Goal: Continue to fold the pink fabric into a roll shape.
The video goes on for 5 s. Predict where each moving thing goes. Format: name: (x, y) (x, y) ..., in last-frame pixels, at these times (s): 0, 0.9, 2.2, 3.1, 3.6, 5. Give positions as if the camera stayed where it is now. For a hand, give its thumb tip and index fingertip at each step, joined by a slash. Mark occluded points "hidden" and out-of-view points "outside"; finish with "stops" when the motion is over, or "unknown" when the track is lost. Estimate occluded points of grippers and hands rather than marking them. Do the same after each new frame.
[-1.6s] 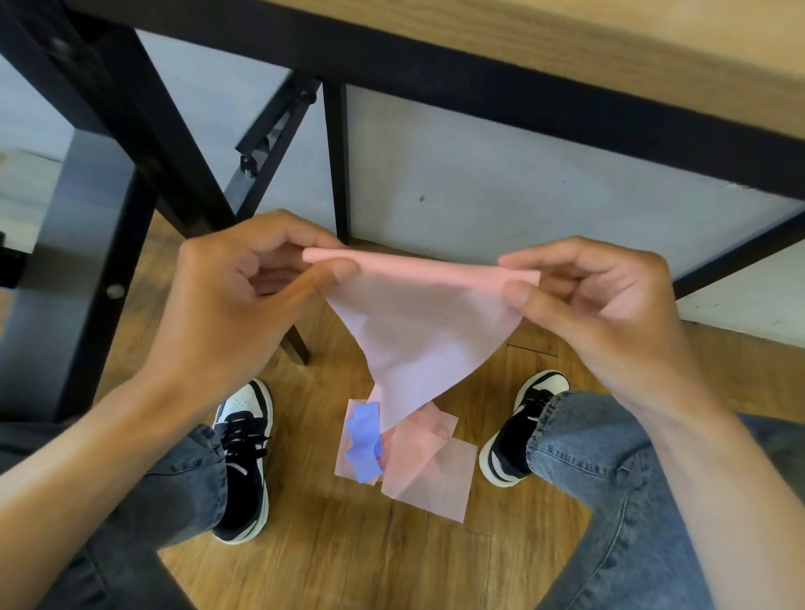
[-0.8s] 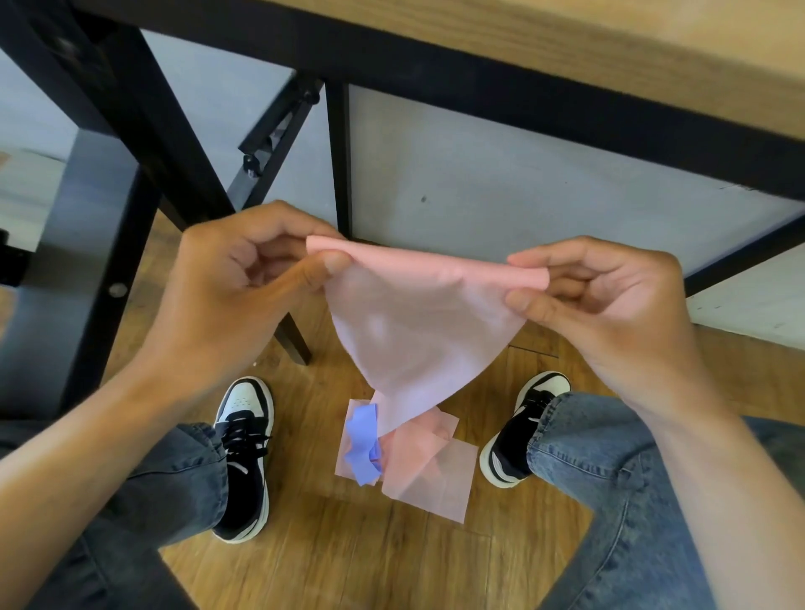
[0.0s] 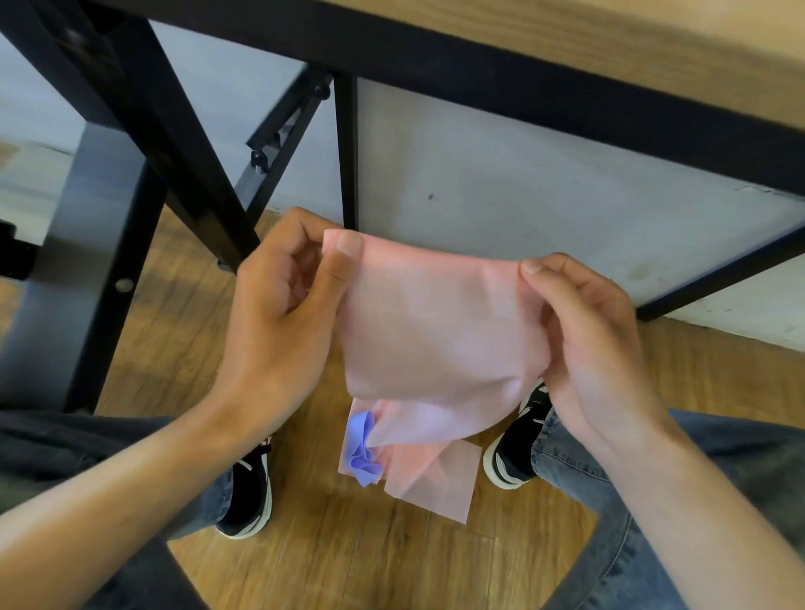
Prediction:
pink fabric strip: (438, 317) (438, 296) (431, 306) (436, 316) (428, 324) (419, 320)
left hand: (349, 229)/(356, 254) (355, 270)/(353, 236) (365, 282)/(363, 246) (376, 299)/(375, 261) (376, 291)/(376, 262) (373, 281)/(364, 270)
right hand: (521, 266)/(526, 299) (530, 279)/(516, 260) (517, 282)/(505, 283) (514, 290)/(509, 269) (505, 293)/(489, 282) (492, 321)/(486, 288)

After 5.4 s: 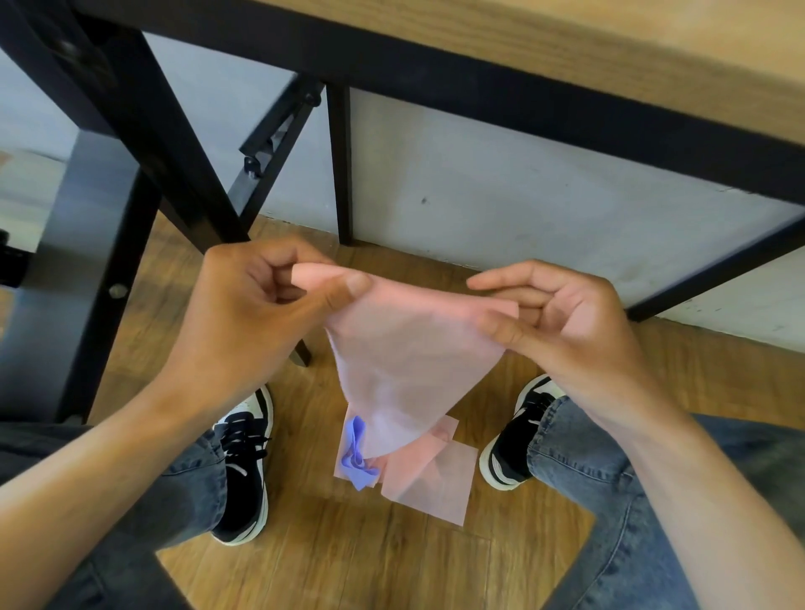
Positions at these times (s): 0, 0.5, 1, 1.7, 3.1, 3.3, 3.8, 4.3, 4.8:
pink fabric strip: (406, 325) (408, 327) (418, 316) (414, 323) (422, 323) (418, 320) (422, 324) stops
left hand: (359, 281)/(355, 273) (365, 286)/(354, 281) (372, 297)/(364, 263) (367, 278)/(354, 281) (366, 289)/(358, 272) (367, 287)/(358, 261) (371, 300)/(366, 269) (362, 280)/(360, 281) (372, 297)/(370, 261)
right hand: (480, 319)/(472, 292) (476, 326)/(474, 296) (493, 300)/(488, 290) (483, 325)/(483, 288) (497, 300)/(481, 287) (488, 317)/(483, 294) (498, 296)/(485, 291) (487, 316)/(480, 291) (487, 313)/(482, 288)

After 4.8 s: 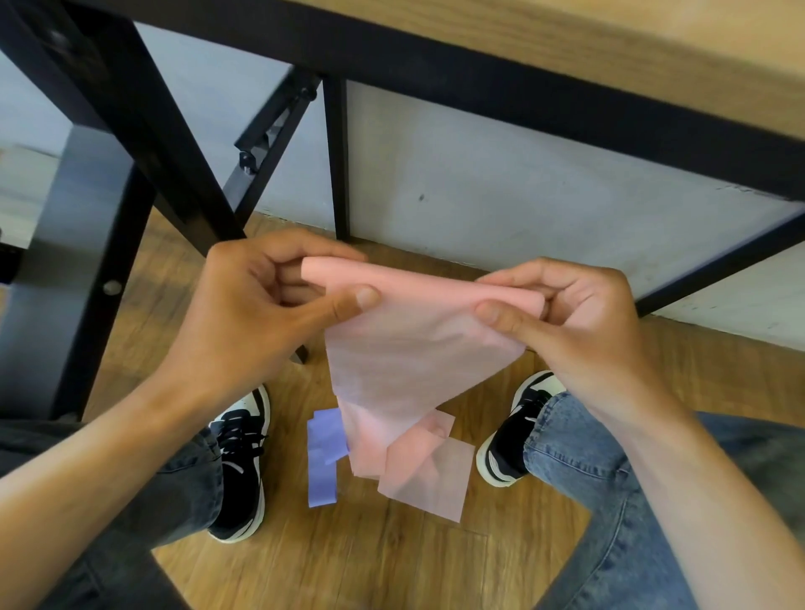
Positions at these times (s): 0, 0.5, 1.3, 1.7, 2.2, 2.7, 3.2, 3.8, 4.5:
pink fabric strip: (420, 319) (424, 315) (426, 321) (423, 329) (415, 334) (422, 337) (424, 339) (416, 349) (417, 367)
left hand: (368, 293)/(366, 258) (368, 295)/(364, 249) (373, 300)/(371, 265) (374, 304)/(370, 276) (369, 283)/(364, 283) (393, 329)/(385, 281) (392, 332)/(386, 290) (388, 324)/(384, 308) (411, 353)/(397, 338)
right hand: (484, 310)/(479, 285) (498, 281)/(490, 281) (493, 292)/(483, 288) (491, 291)/(480, 289) (468, 334)/(465, 293) (470, 318)/(463, 308) (481, 308)/(475, 293) (452, 351)/(447, 317) (425, 357)/(426, 355)

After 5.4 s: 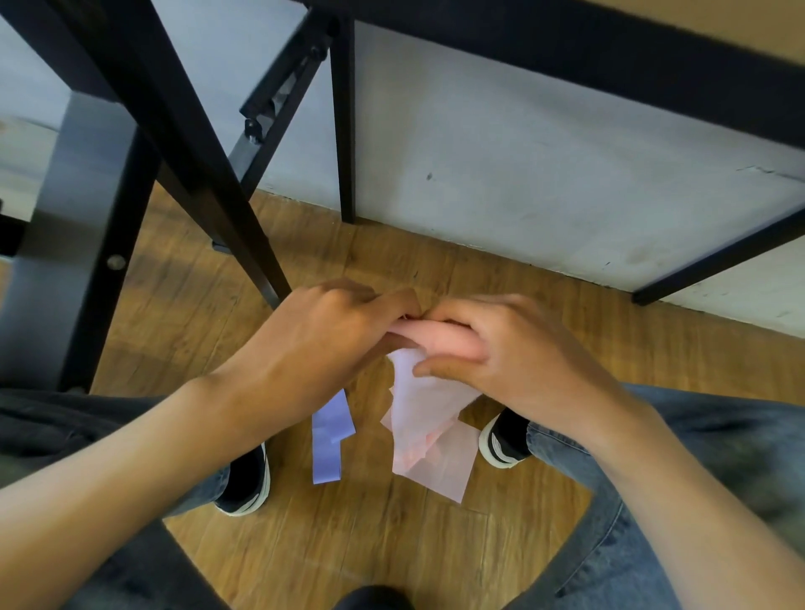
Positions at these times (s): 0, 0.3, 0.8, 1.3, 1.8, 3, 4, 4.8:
pink fabric strip: (425, 352) (424, 355) (429, 353) (430, 342) (431, 341) (450, 299) (424, 326) (423, 365)
left hand: (407, 342)/(409, 314) (414, 356)/(403, 325) (420, 343)/(411, 316) (422, 325)/(410, 301) (412, 306)/(397, 303) (386, 260)/(386, 260) (414, 289)/(403, 276) (428, 338)/(429, 329)
right hand: (416, 354)/(417, 335) (426, 335)/(416, 344) (436, 321)/(437, 343) (442, 329)/(438, 338) (447, 325)/(440, 331) (502, 272)/(489, 290) (452, 306)/(448, 320) (416, 347)/(413, 351)

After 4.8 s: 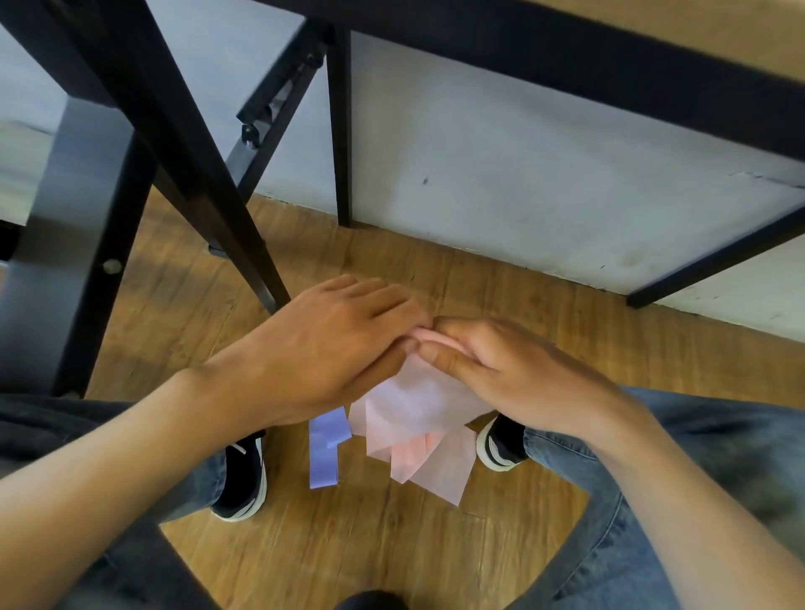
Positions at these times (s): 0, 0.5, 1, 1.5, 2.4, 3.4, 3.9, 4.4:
pink fabric strip: (420, 367) (414, 355) (413, 355) (414, 351) stops
left hand: (425, 341)/(426, 332) (397, 353)/(398, 335) (403, 359)/(408, 329) (404, 348)/(402, 315) (397, 341)/(407, 317) (398, 344)/(400, 316) (404, 347)/(405, 318) (411, 349)/(407, 320)
right hand: (413, 349)/(411, 354) (413, 363)/(423, 349) (421, 344)/(427, 348) (425, 340)/(431, 346) (421, 355)/(434, 334) (421, 349)/(431, 335) (427, 349)/(433, 340) (428, 338)/(438, 357)

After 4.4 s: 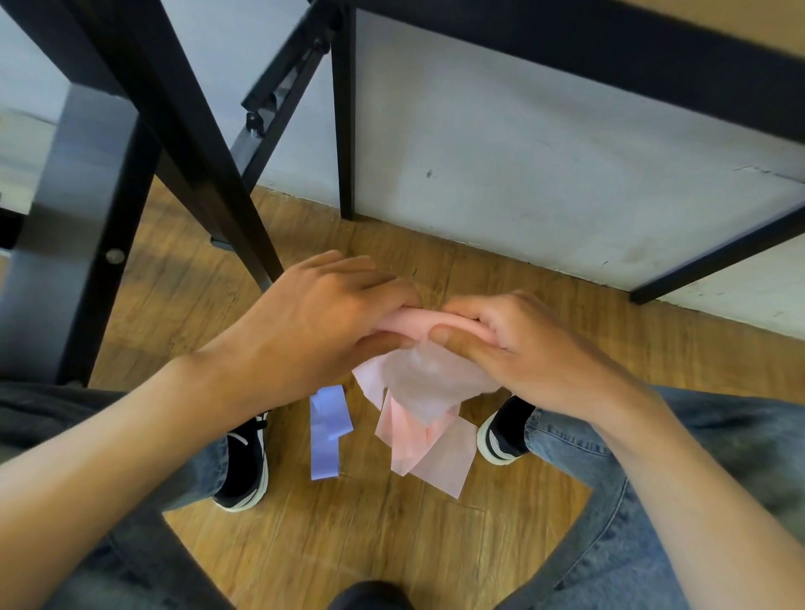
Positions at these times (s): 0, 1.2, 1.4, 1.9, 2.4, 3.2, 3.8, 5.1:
left hand: (415, 339)/(411, 311) (413, 335)/(410, 314) (412, 348)/(414, 312) (402, 330)/(407, 311) (402, 338)/(414, 311) (407, 337)/(423, 303) (398, 337)/(404, 308) (409, 332)/(412, 310)
right hand: (432, 329)/(441, 349) (426, 353)/(440, 343) (435, 336)/(442, 344) (427, 348)/(436, 339) (426, 355)/(431, 326) (431, 345)/(434, 329) (428, 345)/(430, 322) (426, 352)/(431, 320)

